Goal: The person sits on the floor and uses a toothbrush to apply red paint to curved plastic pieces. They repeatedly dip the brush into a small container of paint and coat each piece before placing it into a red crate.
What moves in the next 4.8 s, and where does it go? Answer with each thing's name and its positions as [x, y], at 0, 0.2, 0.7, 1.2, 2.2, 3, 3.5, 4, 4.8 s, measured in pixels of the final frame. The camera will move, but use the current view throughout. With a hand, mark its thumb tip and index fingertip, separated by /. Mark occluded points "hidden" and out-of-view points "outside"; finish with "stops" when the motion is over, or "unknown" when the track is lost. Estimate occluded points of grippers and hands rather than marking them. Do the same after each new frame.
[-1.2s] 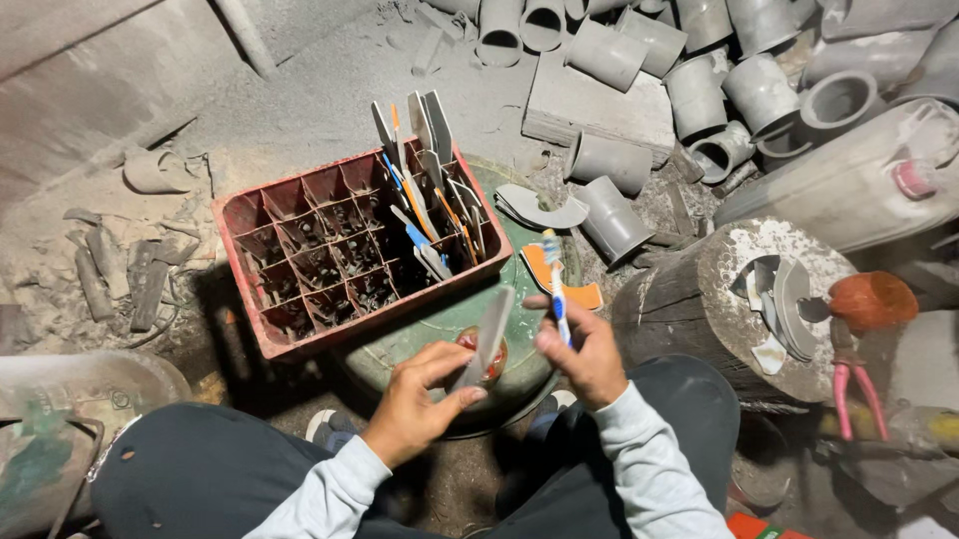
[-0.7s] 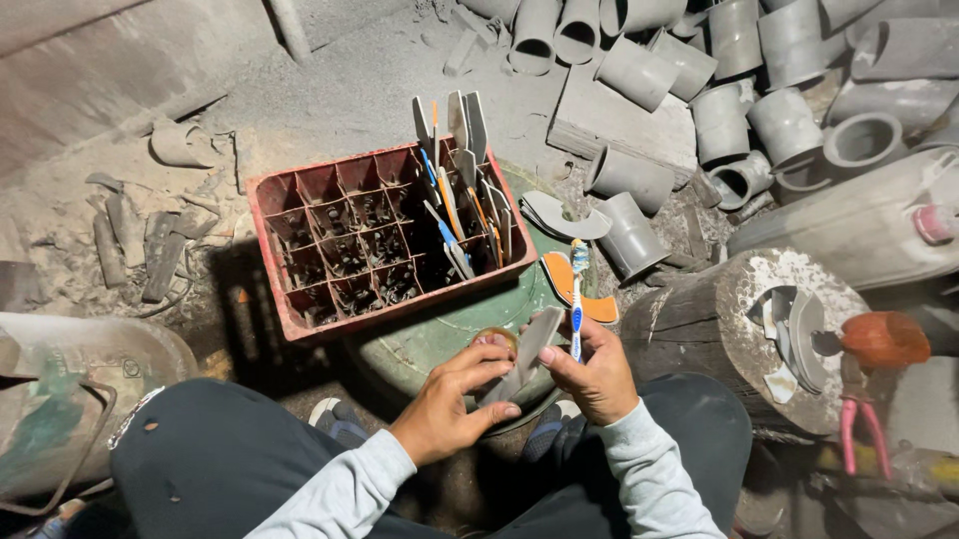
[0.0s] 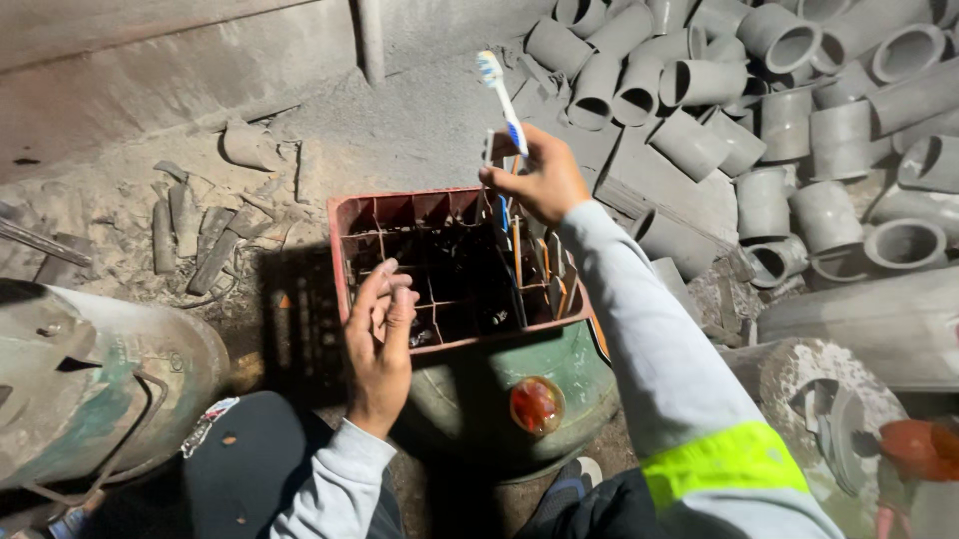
blue and white toothbrush: [509, 117] [459, 116] [439, 149] [492, 110] [758, 353] [547, 418] [571, 441] [584, 480] [610, 391]
gray curved plastic piece: [489, 159] [461, 163] [447, 179] [445, 203] stops
orange curved plastic piece: [599, 338] [599, 338] [599, 338] [599, 338] [626, 369] [527, 379] [523, 372] [527, 371] [548, 388]
left hand: [402, 295]/[392, 258] [402, 295]/[393, 259] [415, 292]/[402, 257] [471, 332]/[459, 298] [603, 348]/[605, 345] [515, 412]/[519, 379] [512, 405]/[517, 373] [516, 398]/[529, 377] [528, 403]/[555, 413]
right hand: [481, 174]/[490, 140] [457, 170]/[460, 147] [450, 193]/[450, 166] [494, 173]/[515, 137] [729, 370]/[730, 359] [571, 437]/[565, 415] [589, 467]/[596, 445] [609, 492]/[607, 464] [609, 422]/[612, 404]

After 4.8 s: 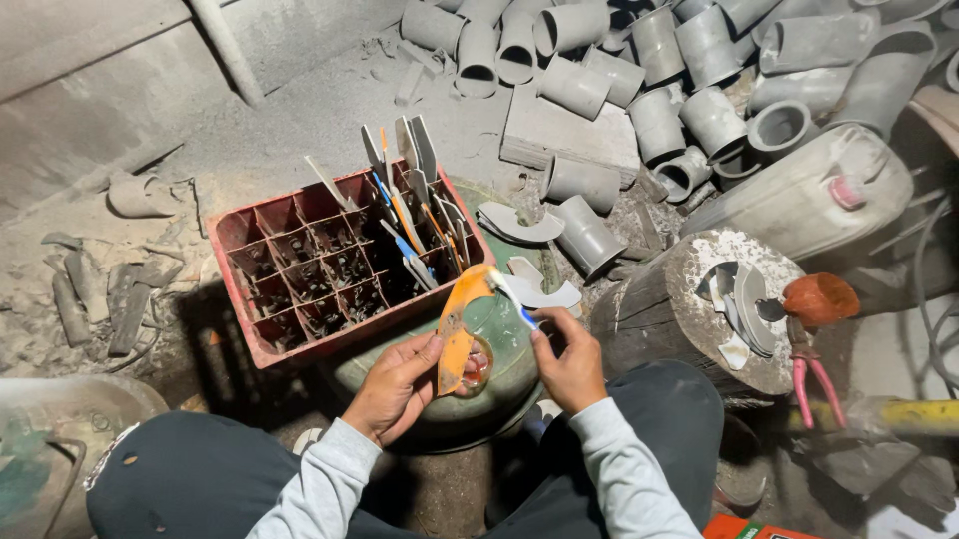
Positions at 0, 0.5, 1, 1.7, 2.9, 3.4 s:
blue and white toothbrush: [521, 311] [511, 305] [540, 317] [495, 321] [486, 337] [518, 306]
left hand: [436, 336]/[468, 340] [442, 340]/[473, 343] [425, 328]/[462, 335] [426, 329]/[463, 326] [425, 326]/[463, 345] [418, 324]/[458, 333]
right hand: [526, 338]/[526, 322] [537, 328]/[537, 313] [552, 332]/[551, 318] [517, 341]/[514, 325] [511, 345]/[506, 328] [532, 332]/[533, 317]

